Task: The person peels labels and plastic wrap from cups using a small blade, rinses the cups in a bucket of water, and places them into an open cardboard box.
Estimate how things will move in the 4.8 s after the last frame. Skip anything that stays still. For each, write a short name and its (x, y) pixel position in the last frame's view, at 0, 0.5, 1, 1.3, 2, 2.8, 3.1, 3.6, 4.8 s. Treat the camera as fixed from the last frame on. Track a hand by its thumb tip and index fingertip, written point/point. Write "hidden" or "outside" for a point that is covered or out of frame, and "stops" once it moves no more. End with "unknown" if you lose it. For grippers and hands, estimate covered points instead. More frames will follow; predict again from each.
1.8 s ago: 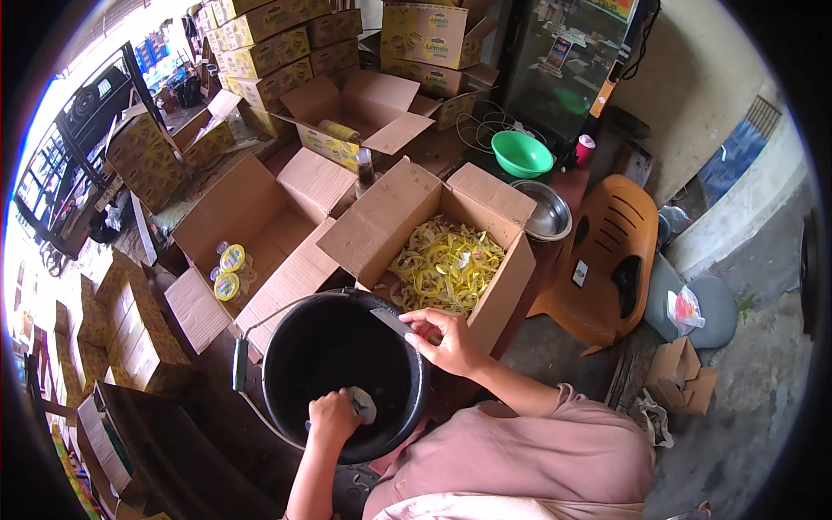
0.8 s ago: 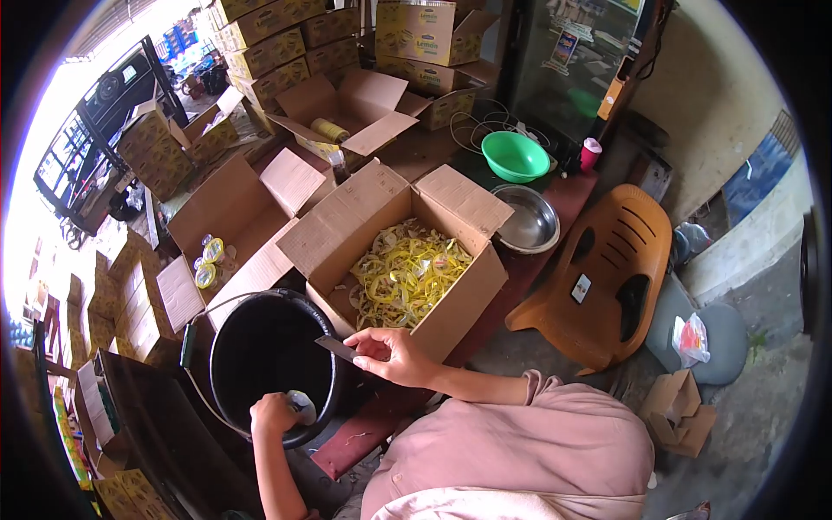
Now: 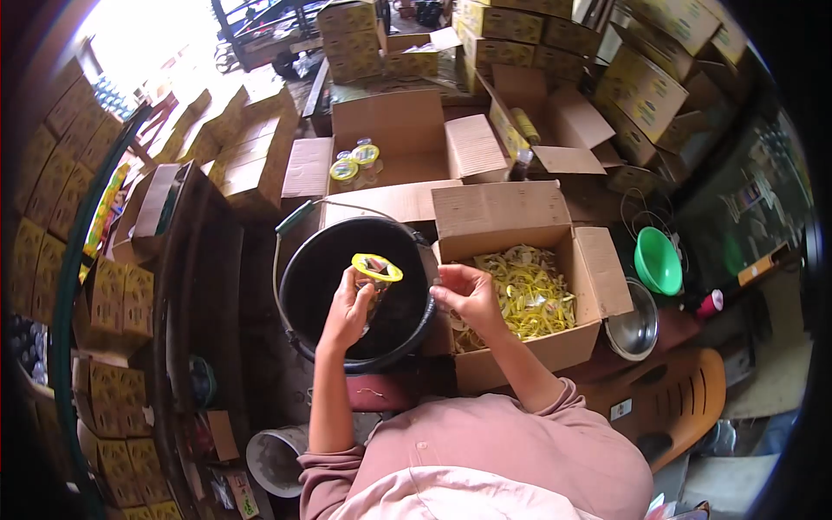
clear plastic cup with yellow rim: (373, 278) (359, 273) (361, 285) (361, 286) (366, 284) (385, 314) (385, 317) (384, 289) (387, 332)
small metal blade: (430, 266) (395, 260) (379, 277) (379, 279) (374, 278) (392, 271) (401, 261) stops
printed plastic lid film: (377, 266) (362, 264) (369, 277) (367, 276) (370, 274) (388, 291) (392, 295) (391, 280) hidden
left hand: (372, 287)/(370, 273) (383, 288)/(344, 260) (371, 297)/(338, 270) (384, 299)/(342, 270) (384, 301)/(347, 273) (391, 333)/(394, 291) (377, 339)/(402, 300) (409, 304)/(375, 274) (381, 356)/(419, 315)
right hand: (433, 290)/(434, 272) (427, 258)/(410, 251) (414, 277)/(397, 266) (416, 283)/(393, 266) (410, 274)/(386, 243) (409, 281)/(387, 247) (410, 289)/(393, 278) (410, 276)/(386, 253) (407, 297)/(391, 281)

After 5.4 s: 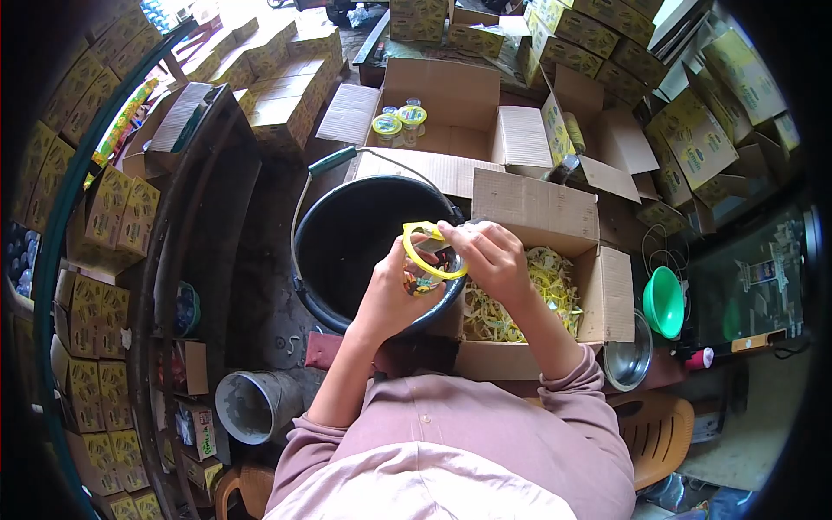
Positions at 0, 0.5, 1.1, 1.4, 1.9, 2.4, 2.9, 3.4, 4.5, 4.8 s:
clear plastic cup with yellow rim: (429, 264) (437, 285) (435, 308) (412, 269) (415, 260) (424, 273) (435, 276) (409, 270) (375, 256) (366, 226)
small metal blade: (461, 233) (467, 231) (454, 257) (538, 245) (471, 294) (463, 312) (464, 313) (465, 316) (498, 302) (503, 303)
printed plastic lid film: hidden hidden (480, 276) (555, 254) hidden hidden hidden hidden hidden hidden
left hand: (442, 285)/(429, 239) (449, 320)/(455, 282) (433, 348)/(465, 306) (426, 309)/(434, 261) (430, 280)/(425, 243) (426, 283)/(431, 238) (422, 280)/(441, 227) (422, 275)/(409, 239) (376, 259)/(382, 239) (355, 228)/(366, 201)
right hand: (461, 253)/(446, 222) (461, 263)/(449, 237) (469, 267)/(471, 251) (535, 259)/(558, 231) (466, 314)/(482, 286) (459, 329)/(473, 301) (438, 315)/(441, 292) (512, 302)/(531, 275) (495, 307)/(495, 299) (501, 306)/(502, 298)

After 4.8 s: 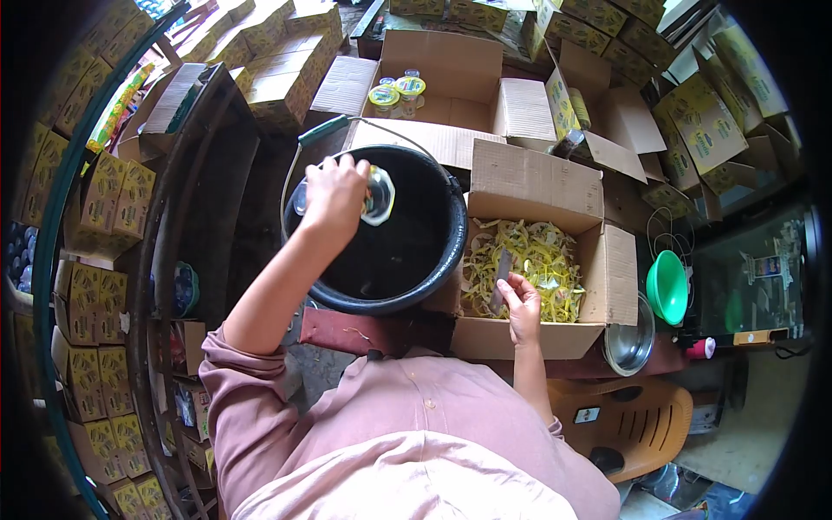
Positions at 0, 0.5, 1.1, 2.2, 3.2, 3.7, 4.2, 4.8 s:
clear plastic cup with yellow rim: (356, 196) (390, 215) (386, 223) (387, 228) (396, 237) (406, 243) (402, 238) (406, 247)
small metal blade: (501, 278) (501, 275) (426, 193) (411, 193) (417, 184) (421, 184) (425, 200) (424, 188)
left hand: (345, 198)/(357, 171) (385, 239)/(379, 204) (415, 251)/(376, 200) (425, 254)/(371, 195) (430, 263)/(367, 208) (437, 279)/(392, 208) (431, 273)/(388, 202) (432, 283)/(400, 210)
right hand: (500, 282)/(501, 273) (499, 278)/(502, 269) (442, 231)/(451, 217) (435, 239)/(443, 228) (441, 235)/(449, 229) (444, 234)/(454, 225) (442, 248)/(452, 244) (448, 237)/(457, 229)

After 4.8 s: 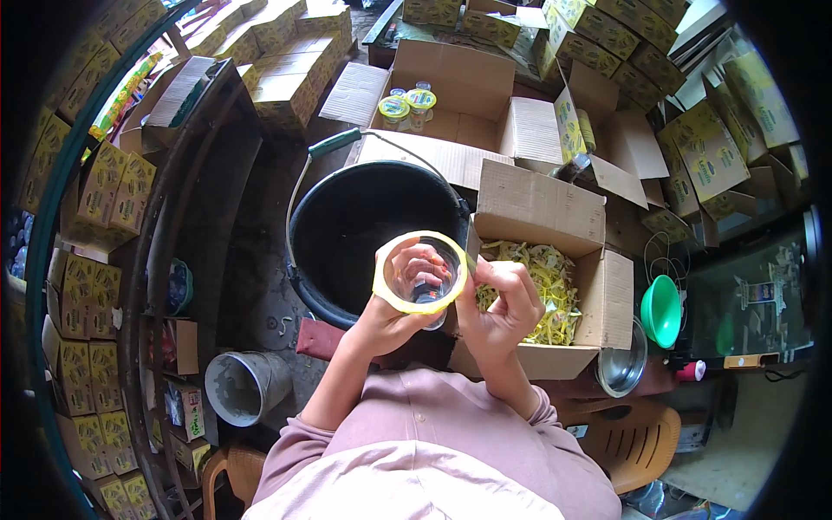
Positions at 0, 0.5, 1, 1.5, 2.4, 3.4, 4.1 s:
clear plastic cup with yellow rim: (420, 276) (413, 278) (416, 280) (418, 282) (512, 322) (572, 309) (566, 307)
small metal blade: (472, 250) (465, 254) (464, 269) (472, 260) (566, 312) (612, 304) (611, 298)
right hand: (464, 271)/(475, 265) (462, 275)/(471, 268) (460, 286)/(469, 283) (466, 280)/(477, 273) (555, 330)/(569, 328) (603, 321)/(615, 320) (602, 313)/(615, 311)

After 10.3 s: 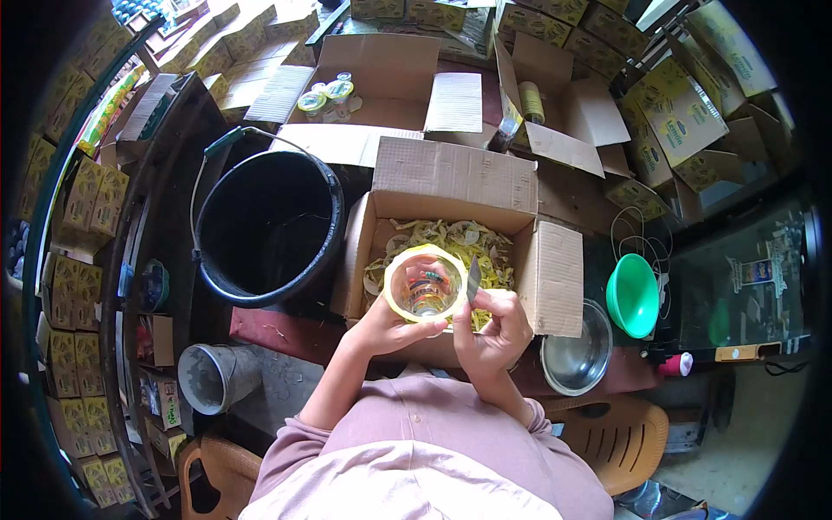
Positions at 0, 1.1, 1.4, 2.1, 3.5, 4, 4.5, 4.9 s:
clear plastic cup with yellow rim: (425, 285) (435, 298) (430, 290) (437, 296) (433, 281) (433, 290) stops
left hand: (447, 325)/(431, 256) (444, 338)/(439, 271) (440, 333)/(435, 267) (440, 338)/(443, 271) (445, 321)/(435, 253) (440, 328)/(441, 264) (445, 334)/(439, 265) (445, 335)/(432, 269)

